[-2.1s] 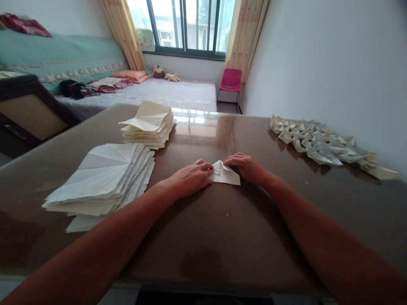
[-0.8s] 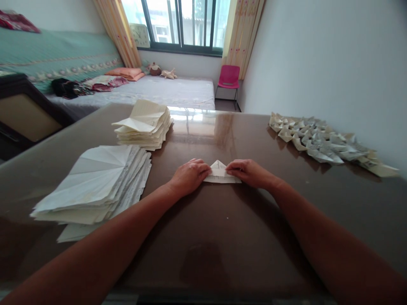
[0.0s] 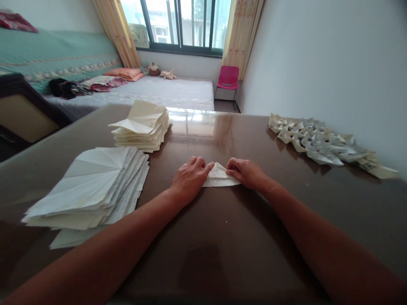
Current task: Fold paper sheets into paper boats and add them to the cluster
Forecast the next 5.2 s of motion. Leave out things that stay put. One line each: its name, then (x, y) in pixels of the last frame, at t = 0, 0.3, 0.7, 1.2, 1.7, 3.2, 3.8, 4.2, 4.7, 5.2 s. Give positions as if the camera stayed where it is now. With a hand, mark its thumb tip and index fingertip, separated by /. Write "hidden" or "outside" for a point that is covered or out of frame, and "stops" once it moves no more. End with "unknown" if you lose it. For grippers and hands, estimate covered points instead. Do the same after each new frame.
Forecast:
folded white paper sheet: (219, 176) (222, 176) (221, 176) (220, 176) (220, 176) (222, 176) (222, 176) (224, 174) (225, 165) (231, 189)
left hand: (208, 174)/(214, 166) (214, 183)/(222, 177) (213, 185)/(224, 177) (212, 185)/(218, 178) (208, 184)/(207, 182) (218, 188)/(214, 181) (214, 181)/(212, 180) (225, 185)/(220, 176) (217, 172)/(219, 171) (219, 173)/(218, 175)
right hand: (228, 172)/(230, 171) (228, 171)/(229, 171) (229, 171)/(225, 172) (237, 185)/(229, 180) (236, 183)/(233, 182) (231, 176)/(231, 171) (235, 176)/(236, 177) (235, 173)/(234, 173) (234, 163)/(229, 157) (228, 177)/(222, 175)

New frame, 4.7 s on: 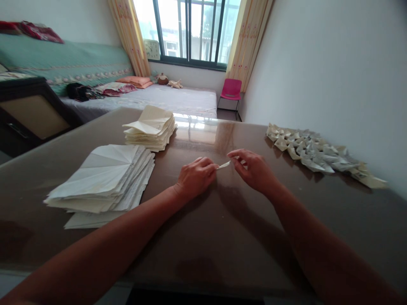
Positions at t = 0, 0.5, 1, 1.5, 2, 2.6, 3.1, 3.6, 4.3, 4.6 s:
folded white paper sheet: (223, 165) (228, 187) (214, 183) (216, 183) (216, 184) (215, 183) (229, 183) stops
left hand: (216, 172)/(218, 171) (218, 172)/(216, 174) (209, 176)/(208, 178) (212, 180)/(209, 181) (210, 187)/(206, 189) (205, 190)/(204, 193) (224, 191)/(225, 186) (230, 194)/(234, 185) stops
right hand: (232, 164)/(227, 159) (226, 176)/(220, 175) (220, 183)/(217, 184) (220, 181)/(214, 177) (220, 184)/(208, 178) (220, 186)/(208, 180) (238, 169)/(231, 169) (242, 189)/(243, 183) (238, 183)/(234, 178) (238, 182)/(237, 180)

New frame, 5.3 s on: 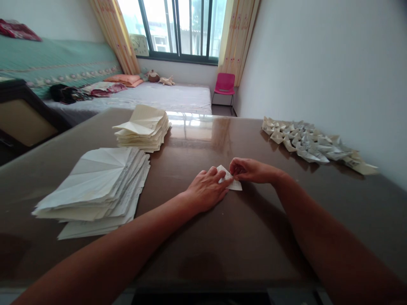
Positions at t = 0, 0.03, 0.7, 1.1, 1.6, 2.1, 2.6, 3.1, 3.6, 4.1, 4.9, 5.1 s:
folded white paper sheet: (228, 178) (228, 178) (228, 178) (226, 179) (221, 179) (221, 179) (220, 179) (220, 178) (221, 175) stops
left hand: (229, 190)/(235, 179) (229, 190)/(234, 180) (229, 190)/(234, 180) (218, 189)/(220, 182) (202, 184)/(207, 172) (205, 188)/(206, 186) (214, 192)/(207, 185) (215, 190)/(209, 187) (212, 181)/(208, 185) (212, 173)/(211, 176) (211, 175)/(210, 170) (213, 176)/(217, 168)
right hand: (236, 179)/(233, 174) (236, 178)/(233, 174) (235, 179)/(231, 156) (236, 179)/(231, 158) (241, 179)/(238, 181) (237, 192)/(237, 186) (233, 183)/(232, 183) (234, 184)/(234, 188) (236, 187)/(235, 181) (233, 176)/(236, 178) (235, 178)/(236, 177) (236, 178)/(236, 176)

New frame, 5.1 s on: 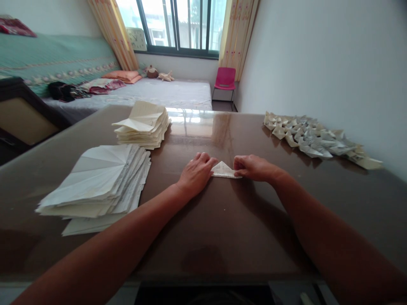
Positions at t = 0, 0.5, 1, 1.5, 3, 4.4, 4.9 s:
left hand: (214, 172)/(218, 164) (221, 182)/(230, 175) (222, 184)/(231, 179) (217, 184)/(223, 180) (210, 179)/(210, 179) (210, 176)/(208, 177) (216, 178)/(211, 176)
right hand: (237, 175)/(237, 172) (236, 174)/(236, 171) (229, 171)/(228, 173) (226, 176)/(229, 179) (230, 172)/(239, 179) (241, 178)/(237, 175) (238, 174)/(238, 175)

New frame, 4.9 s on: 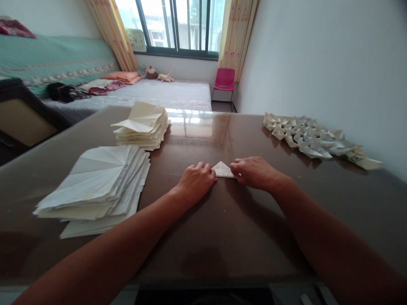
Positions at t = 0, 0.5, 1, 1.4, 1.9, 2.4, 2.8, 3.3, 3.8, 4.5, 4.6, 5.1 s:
folded white paper sheet: (222, 170) (222, 170) (221, 168) (221, 168) (215, 181) (213, 183) (217, 181) (214, 180) (217, 182) (218, 183) (218, 184) (222, 186)
left hand: (215, 179)/(210, 177) (215, 176)/(212, 173) (208, 173)/(208, 174) (217, 172)/(215, 170) (217, 166)/(215, 170) (216, 165)/(213, 173) (218, 163)/(214, 174) (218, 164)/(216, 167) (219, 166)/(219, 160) (218, 165)/(216, 163) (219, 167)/(218, 160) (216, 167)/(218, 168)
right hand: (238, 175)/(238, 175) (235, 173)/(233, 171) (231, 174)/(232, 171) (226, 168)/(225, 168) (225, 158)/(220, 164) (218, 165)/(216, 166) (221, 156)/(217, 162) (223, 157)/(219, 163) (221, 165)/(218, 166) (221, 167)/(217, 167) stops

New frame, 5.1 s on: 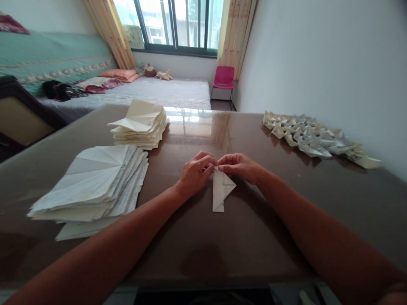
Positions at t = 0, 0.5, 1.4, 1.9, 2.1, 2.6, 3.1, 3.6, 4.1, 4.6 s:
folded white paper sheet: (221, 186) (226, 189) (234, 190) (231, 183) (230, 184) (225, 181) (223, 179) (229, 180) (227, 180) (221, 176)
left hand: (215, 167)/(218, 168) (214, 170)/(218, 172) (219, 175)/(219, 176) (226, 177)/(219, 169) (226, 177)/(216, 168) (219, 165)/(214, 170) (217, 163)/(212, 166) (218, 163)/(213, 167) (216, 164)/(211, 168) (216, 160)/(214, 166)
right hand: (220, 169)/(218, 168) (222, 171)/(218, 167) (219, 175)/(220, 172) (218, 166)/(222, 162) (218, 167)/(219, 165) (219, 160)/(219, 161) (215, 164)/(211, 162) (217, 165)/(218, 168) (219, 165)/(219, 170) (220, 161)/(222, 166)

